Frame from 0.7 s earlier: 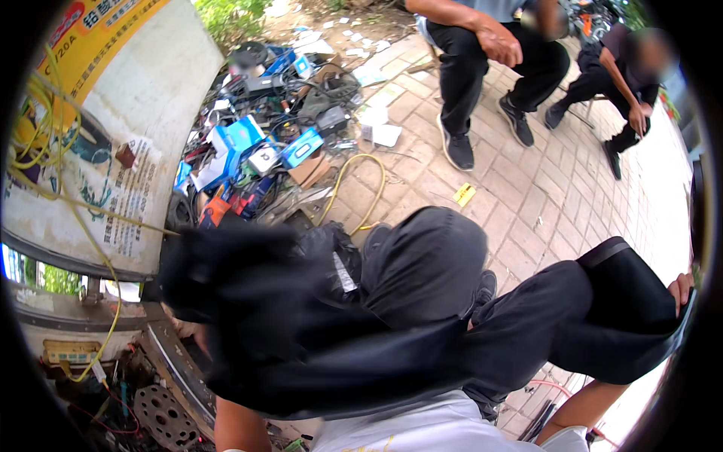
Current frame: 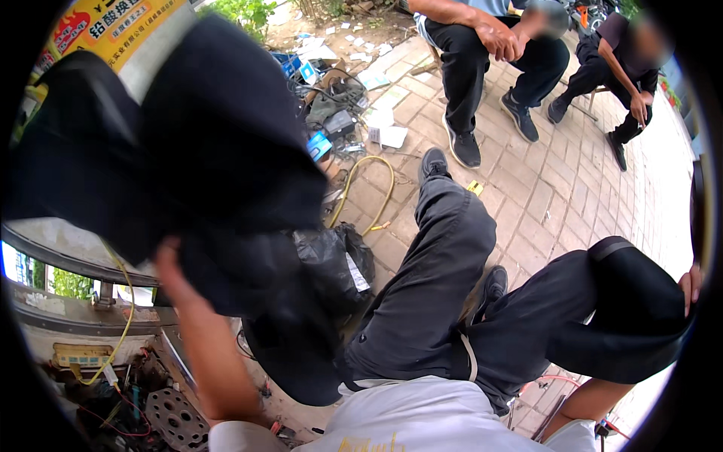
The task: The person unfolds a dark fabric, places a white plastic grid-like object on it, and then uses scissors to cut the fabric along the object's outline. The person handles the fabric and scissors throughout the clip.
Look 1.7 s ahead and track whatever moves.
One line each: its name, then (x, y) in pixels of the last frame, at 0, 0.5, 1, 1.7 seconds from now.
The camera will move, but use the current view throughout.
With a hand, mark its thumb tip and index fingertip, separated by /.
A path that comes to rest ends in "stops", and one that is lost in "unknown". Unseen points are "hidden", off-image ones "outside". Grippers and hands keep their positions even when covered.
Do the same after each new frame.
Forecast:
dark navy fabric: (209, 169) (329, 251) (328, 260) hidden
black leather-like fabric piece: (627, 316) (598, 318) (550, 318) (579, 308)
black smartphone: hidden hidden (254, 322) (552, 87)
left hand: (176, 237)/(178, 216) (330, 280)/(317, 280) (283, 329)/(241, 323) (561, 156)/(515, 35)

